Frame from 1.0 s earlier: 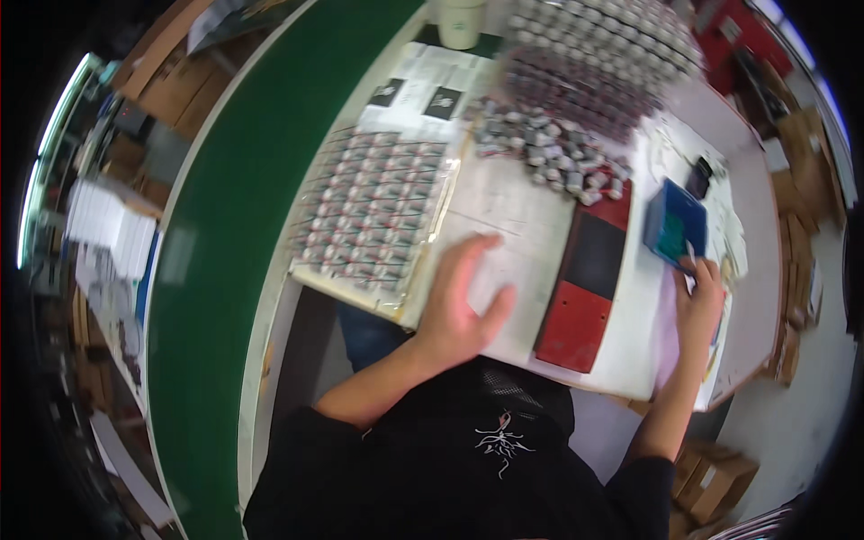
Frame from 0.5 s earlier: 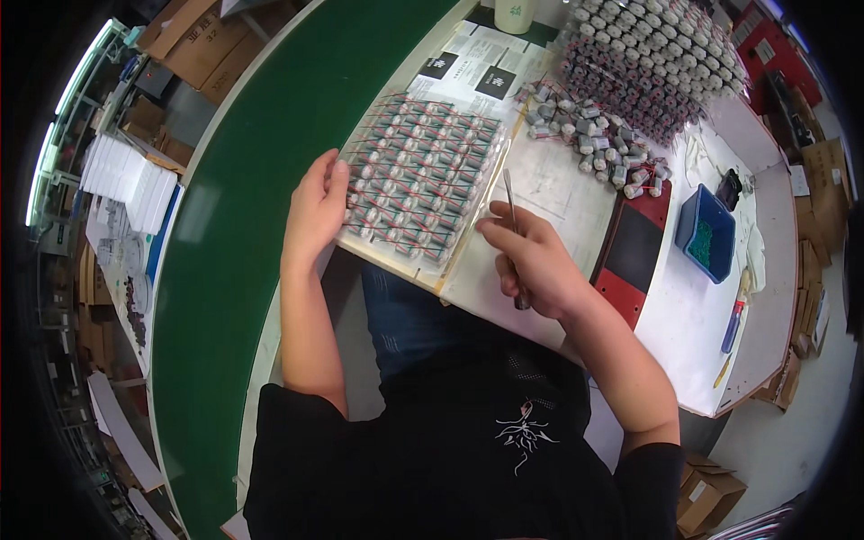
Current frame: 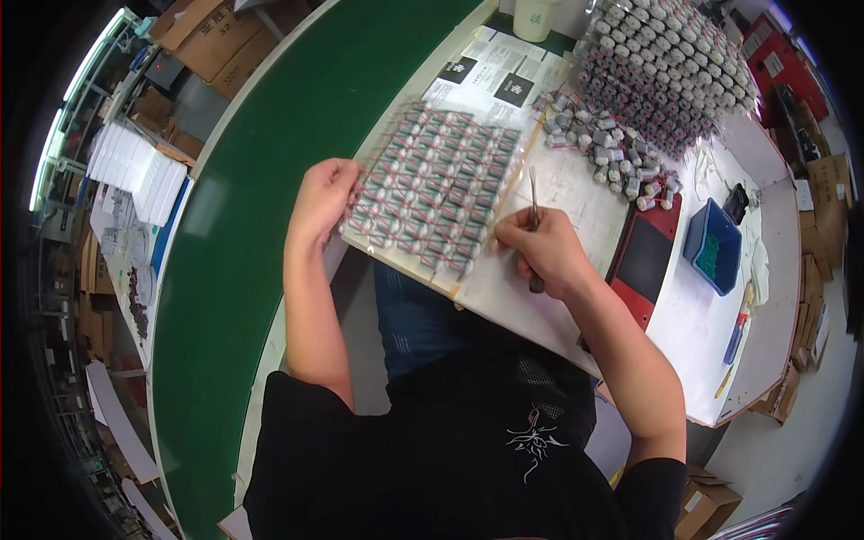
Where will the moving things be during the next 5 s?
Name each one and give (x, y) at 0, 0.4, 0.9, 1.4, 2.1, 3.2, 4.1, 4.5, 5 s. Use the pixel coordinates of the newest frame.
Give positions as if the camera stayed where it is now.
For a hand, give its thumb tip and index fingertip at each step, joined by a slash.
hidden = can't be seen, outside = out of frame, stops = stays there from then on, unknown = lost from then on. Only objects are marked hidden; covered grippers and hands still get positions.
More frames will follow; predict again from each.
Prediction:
clear plastic tray of wired components: (435, 186) (458, 237) (452, 223) (445, 200) (456, 199) (444, 205) (402, 106) (395, 99) (375, 130)
thin metal hand tool: (535, 225) (568, 273) (539, 252) (522, 237) (524, 240) (534, 245) (524, 288) (515, 324) (504, 361)
left hand: (354, 161)/(364, 177) (374, 204)/(384, 217) (356, 193)/(367, 198) (347, 165)/(358, 171) unknown
right hand: (499, 230)/(499, 238) (533, 277)/(534, 285) (514, 260)/(517, 274) (506, 240)/(503, 252) (507, 241)/(505, 251) (511, 244)/(509, 251) (481, 309)/(476, 283) (497, 365)/(486, 334) (507, 385)/(495, 374)

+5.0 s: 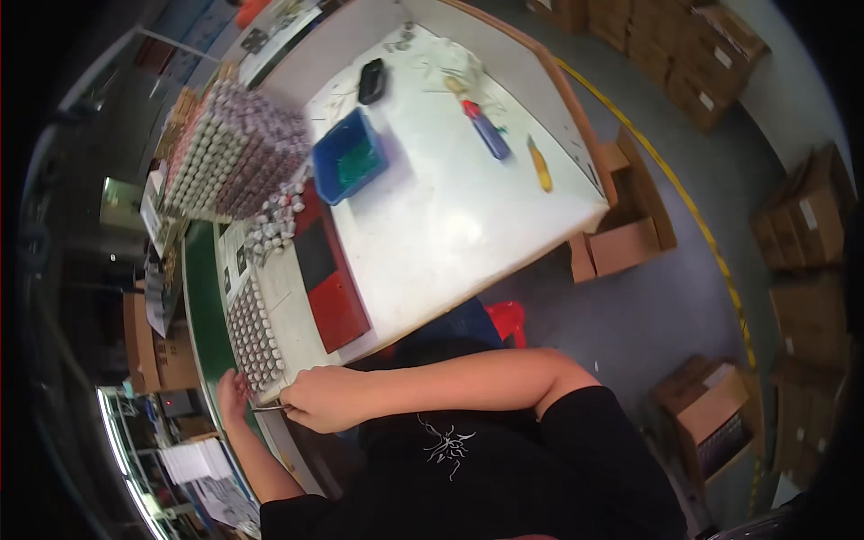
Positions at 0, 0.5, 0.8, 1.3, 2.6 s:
clear plastic tray of wired components: (254, 337) (268, 337) (275, 338) (273, 336) (267, 343)
thin metal hand tool: (281, 406) (310, 401) (328, 396) (307, 341) (300, 308)
left hand: (229, 370)/(233, 368) (237, 370)/(241, 368) (239, 370)/(242, 368) (237, 367)/(239, 362) (247, 381)/(247, 371)
right hand: (298, 416)/(305, 413) (312, 410)/(317, 406) (320, 408)/(325, 402) (304, 349)/(296, 327) (293, 326)/(296, 303)

